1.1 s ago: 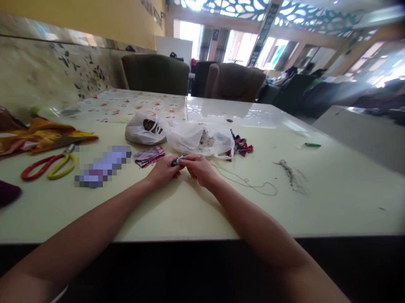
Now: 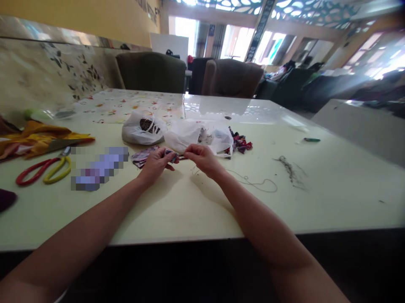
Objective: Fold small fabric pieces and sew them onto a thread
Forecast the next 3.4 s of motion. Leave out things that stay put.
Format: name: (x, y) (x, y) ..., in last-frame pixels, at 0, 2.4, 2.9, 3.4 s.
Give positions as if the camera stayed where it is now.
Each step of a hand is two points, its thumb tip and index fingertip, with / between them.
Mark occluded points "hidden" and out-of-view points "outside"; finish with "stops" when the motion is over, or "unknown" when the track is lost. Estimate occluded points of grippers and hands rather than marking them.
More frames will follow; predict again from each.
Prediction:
small blue floral fabric piece: (172, 157) (127, 191) stops
left hand: (179, 153)/(175, 157) (140, 189)/(135, 190) (141, 190)/(139, 190) (140, 191)/(140, 191)

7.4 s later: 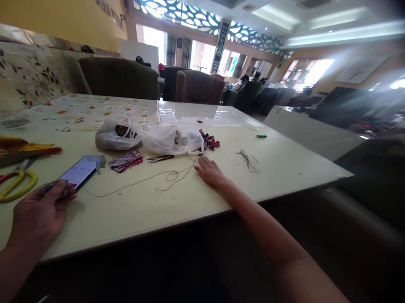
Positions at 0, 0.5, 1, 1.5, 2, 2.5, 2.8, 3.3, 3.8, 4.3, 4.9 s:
small blue floral fabric piece: hidden hidden hidden (135, 163) (129, 162) (123, 160) (125, 161) stops
long thin sewing thread: (170, 175) (170, 175) (170, 175) (159, 179) (161, 179) (153, 183) (152, 182) (152, 182) (149, 180) stops
small black thread snips: (161, 157) (161, 157) (161, 157) (159, 158) (160, 152) (144, 167) stops
right hand: (194, 167)/(198, 159) (189, 167)/(193, 158) (194, 163)/(191, 158) (162, 160)/(160, 162) (158, 153)/(161, 151) (139, 159)/(142, 171) (142, 159)/(143, 170) stops

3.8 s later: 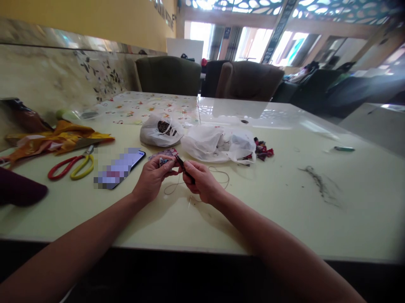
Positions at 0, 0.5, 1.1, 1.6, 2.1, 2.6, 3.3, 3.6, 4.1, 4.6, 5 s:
small blue floral fabric piece: (165, 162) (164, 161) (164, 162) (164, 161) (164, 161) (161, 161) (168, 163) (173, 166) (177, 167) (175, 169) (178, 166)
small black thread snips: (185, 169) (184, 169) (185, 171) (185, 169) (186, 169) (193, 164) (217, 171) stops
left hand: (177, 161)/(174, 161) (176, 161)/(174, 161) (177, 161)/(174, 161) (176, 161)/(173, 161) (176, 161)/(174, 161) (173, 159)/(170, 159) (180, 163)/(177, 162) (183, 168)/(180, 161) (182, 168)/(184, 161) (185, 172)/(184, 160) (182, 167)/(182, 166)
right hand: (181, 158)/(182, 171) (181, 159)/(182, 172) (181, 159)/(181, 171) (182, 159)/(181, 171) (182, 158)/(182, 171) (186, 155)/(188, 167) (185, 164)/(183, 163) (184, 166)/(181, 164) (183, 169)/(179, 167) (180, 170)/(180, 177) (185, 165)/(185, 162)

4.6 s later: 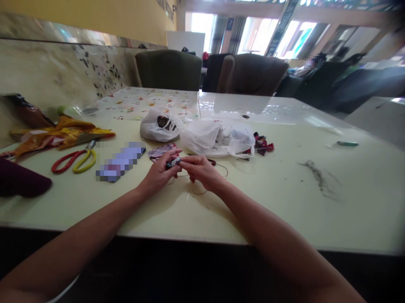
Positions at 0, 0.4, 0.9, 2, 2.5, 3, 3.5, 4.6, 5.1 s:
small blue floral fabric piece: (173, 162) (177, 160) (183, 169) (173, 159) (175, 165) (172, 159) (173, 160) (178, 159) (183, 167)
left hand: (183, 165)/(182, 154) (181, 160)/(181, 160) (188, 169)/(182, 178) (173, 152)/(176, 158) (179, 159)/(180, 155) (169, 153)/(174, 150) (170, 154)/(175, 151) (172, 152)/(175, 152) (178, 162)/(181, 159)
right hand: (178, 163)/(178, 170) (183, 159)/(184, 156) (180, 170)/(182, 168) (177, 165)/(176, 162) (177, 168)/(175, 167) (181, 162)/(175, 160) (179, 164)/(173, 160) (183, 161)/(180, 162) (188, 167)/(188, 167)

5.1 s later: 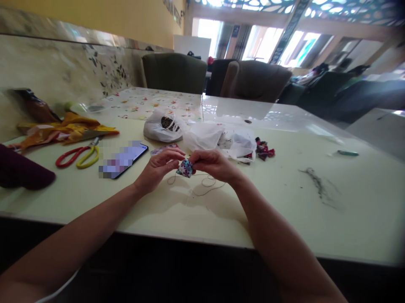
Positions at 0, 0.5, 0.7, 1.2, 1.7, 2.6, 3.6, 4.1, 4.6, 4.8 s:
small blue floral fabric piece: (185, 167) (187, 170) (188, 171) (184, 174) (183, 169) (183, 170) (180, 162) stops
left hand: (181, 162)/(184, 159) (184, 166)/(186, 167) (185, 167)/(184, 170) (186, 173)/(181, 175) (183, 169)/(179, 169) (185, 170)/(178, 171) (182, 159)/(176, 158) (184, 162)/(181, 160) (186, 165)/(184, 161) (187, 166)/(184, 162)
right hand: (190, 167)/(190, 167) (190, 168)/(190, 168) (190, 168)/(191, 168) (185, 174)/(190, 173) (187, 167)/(187, 168) (189, 169)/(193, 172) (183, 161)/(186, 161) stops

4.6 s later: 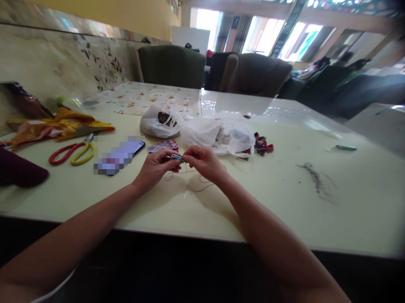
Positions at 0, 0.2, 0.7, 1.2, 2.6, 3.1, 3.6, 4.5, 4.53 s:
left hand: (183, 161)/(181, 157) (184, 162)/(181, 158) (179, 155)/(176, 153) (181, 158)/(177, 155) (179, 156)/(175, 156) (179, 157)/(177, 157) (177, 157)/(173, 158) (174, 161)/(172, 160) (174, 161)/(172, 160)
right hand: (182, 157)/(183, 161) (182, 158)/(185, 162) (182, 156)/(180, 159) (182, 157)/(184, 161) (180, 159)/(181, 160) (182, 161)/(182, 165) (180, 162)/(179, 168) (178, 165)/(172, 172) (178, 165)/(173, 171)

